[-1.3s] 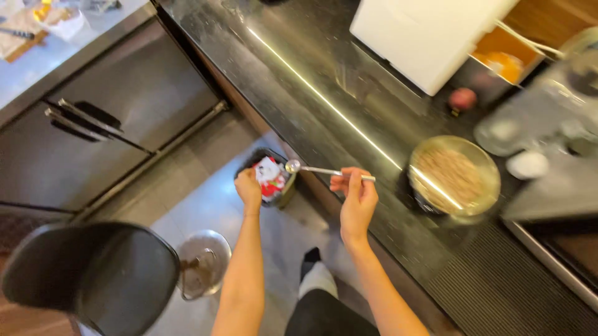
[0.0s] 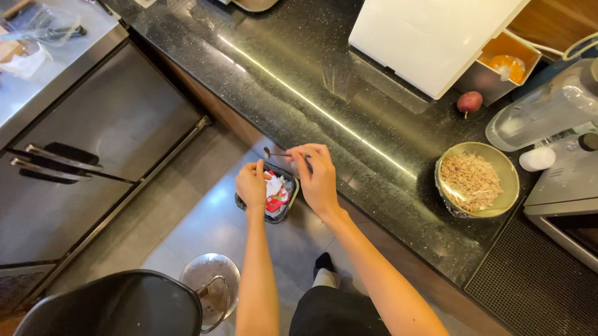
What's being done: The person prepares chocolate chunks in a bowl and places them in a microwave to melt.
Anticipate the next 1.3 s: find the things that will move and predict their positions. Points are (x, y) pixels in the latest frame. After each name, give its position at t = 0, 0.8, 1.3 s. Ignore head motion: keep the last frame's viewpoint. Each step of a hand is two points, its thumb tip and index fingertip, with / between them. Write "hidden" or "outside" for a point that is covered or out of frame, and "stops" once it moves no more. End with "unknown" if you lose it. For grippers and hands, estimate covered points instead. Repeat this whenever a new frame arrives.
long-handled metal spoon: (289, 155) (477, 232) outside
left hand: (261, 162)/(262, 166) (359, 181)/(358, 184) outside
right hand: (295, 155)/(291, 153) (539, 240)/(502, 232) outside

